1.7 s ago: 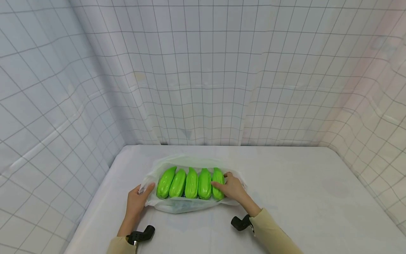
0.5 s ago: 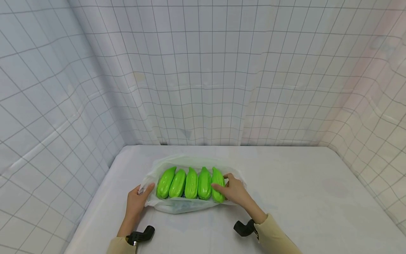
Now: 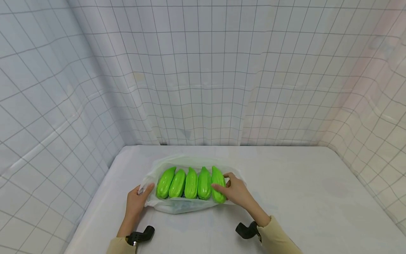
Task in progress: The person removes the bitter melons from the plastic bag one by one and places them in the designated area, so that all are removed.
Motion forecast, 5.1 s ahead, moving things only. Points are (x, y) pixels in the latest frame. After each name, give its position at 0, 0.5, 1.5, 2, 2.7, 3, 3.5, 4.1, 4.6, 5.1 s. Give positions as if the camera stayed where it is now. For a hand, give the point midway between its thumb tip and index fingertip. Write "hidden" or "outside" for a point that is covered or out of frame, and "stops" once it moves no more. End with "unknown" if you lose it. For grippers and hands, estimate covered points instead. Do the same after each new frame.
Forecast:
green bitter melon: (219, 185) (220, 181) (230, 174) (237, 172) (246, 168) (248, 168) (253, 168) (254, 170) (255, 172) (255, 174)
right hand: (211, 181) (214, 177) (225, 169) (231, 168) (240, 164) (242, 163) (247, 164) (249, 165) (249, 167) (249, 169)

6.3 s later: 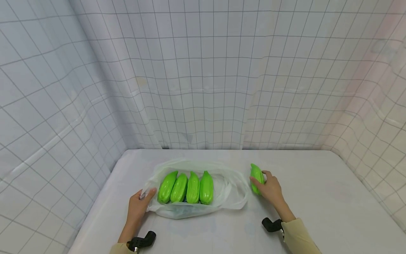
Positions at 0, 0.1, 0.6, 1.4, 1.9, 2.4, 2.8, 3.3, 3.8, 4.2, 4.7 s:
right hand: (251, 175) (251, 175) (252, 175) (252, 173) (252, 168) (238, 165) (224, 168) (211, 173) (204, 175) (202, 178) (201, 178)

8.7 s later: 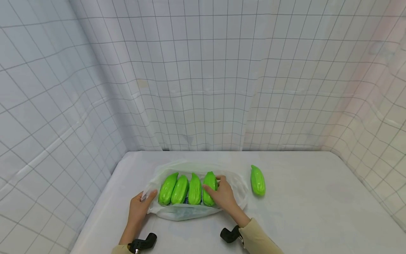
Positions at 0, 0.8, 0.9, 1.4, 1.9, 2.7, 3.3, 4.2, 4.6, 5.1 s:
green bitter melon: (210, 188) (211, 188) (211, 187) (212, 185) (215, 184) (220, 180) (230, 177) (246, 169) (254, 168) (263, 167)
right hand: (203, 181) (205, 180) (205, 180) (206, 178) (209, 177) (215, 174) (226, 170) (242, 163) (248, 161) (258, 161)

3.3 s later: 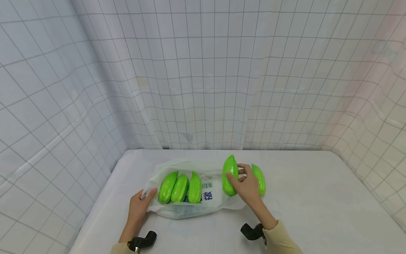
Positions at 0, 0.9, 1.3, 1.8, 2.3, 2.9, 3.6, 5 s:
green bitter melon: (230, 176) (246, 168) (254, 168) (263, 167) (271, 168) (274, 169) (274, 173) (271, 177)
right hand: (226, 169) (242, 162) (249, 161) (258, 160) (267, 161) (270, 163) (270, 167) (266, 172)

